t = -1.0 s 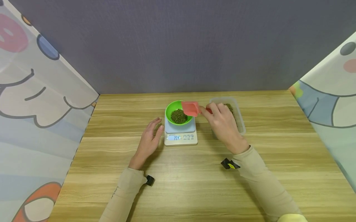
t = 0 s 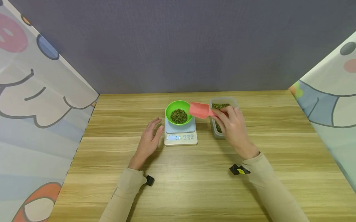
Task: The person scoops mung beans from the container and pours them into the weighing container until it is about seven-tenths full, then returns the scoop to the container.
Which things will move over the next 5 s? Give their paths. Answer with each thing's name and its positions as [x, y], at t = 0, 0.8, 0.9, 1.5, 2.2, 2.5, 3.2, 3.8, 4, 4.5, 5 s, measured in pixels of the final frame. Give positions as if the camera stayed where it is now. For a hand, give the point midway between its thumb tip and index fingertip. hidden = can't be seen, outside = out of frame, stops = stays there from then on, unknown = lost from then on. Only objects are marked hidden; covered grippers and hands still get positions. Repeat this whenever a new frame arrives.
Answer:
red plastic scoop: [203, 111] [228, 114] [230, 116] [237, 121] [238, 125] [236, 125] [233, 125] [233, 124] [233, 123] [231, 121] [230, 121]
right hand: [213, 113] [240, 120] [242, 121] [249, 120] [247, 124] [244, 125] [240, 128] [240, 127] [240, 126] [236, 125] [236, 124]

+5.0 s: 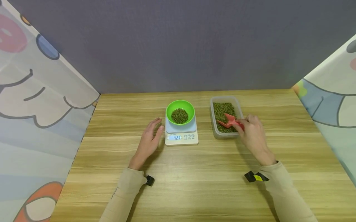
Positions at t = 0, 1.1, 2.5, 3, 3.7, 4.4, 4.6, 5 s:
red plastic scoop: [231, 120] [232, 119] [232, 114] [219, 110] [204, 107] [199, 106] stops
right hand: [238, 124] [242, 124] [242, 119] [230, 114] [213, 110] [208, 108] [207, 108] [205, 108]

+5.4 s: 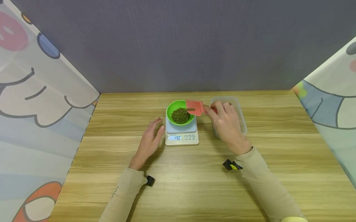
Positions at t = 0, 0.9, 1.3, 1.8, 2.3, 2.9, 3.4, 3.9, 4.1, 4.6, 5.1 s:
red plastic scoop: [197, 108] [201, 109] [209, 112] [228, 113] [235, 120] [236, 125] [235, 124] [233, 122] [232, 121] [230, 119] [230, 118]
right hand: [205, 109] [209, 110] [219, 113] [238, 118] [246, 124] [246, 129] [243, 127] [240, 124] [239, 124] [237, 122] [236, 121]

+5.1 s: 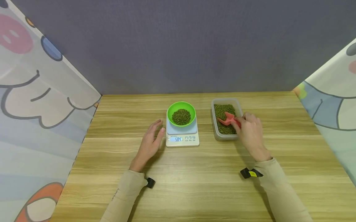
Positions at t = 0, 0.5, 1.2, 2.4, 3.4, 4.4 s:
red plastic scoop: [230, 119] [230, 119] [232, 119] [235, 116] [208, 111] [197, 111]
right hand: [236, 122] [237, 123] [241, 125] [245, 122] [218, 115] [206, 112]

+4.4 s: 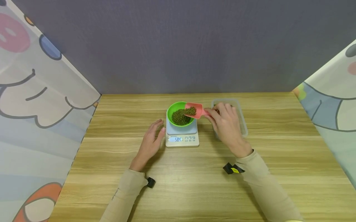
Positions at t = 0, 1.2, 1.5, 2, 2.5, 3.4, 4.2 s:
red plastic scoop: [197, 111] [197, 111] [197, 112] [205, 112] [223, 112] [236, 120] [233, 122]
right hand: [206, 113] [204, 113] [205, 113] [214, 114] [233, 114] [246, 124] [240, 124]

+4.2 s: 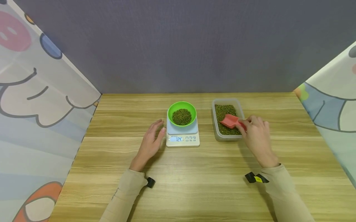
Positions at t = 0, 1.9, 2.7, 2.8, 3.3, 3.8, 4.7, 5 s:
red plastic scoop: [234, 122] [229, 117] [229, 117] [230, 117] [231, 117] [232, 117] [233, 116] [232, 114]
right hand: [241, 125] [233, 121] [234, 122] [235, 122] [237, 124] [240, 124] [241, 122] [241, 121]

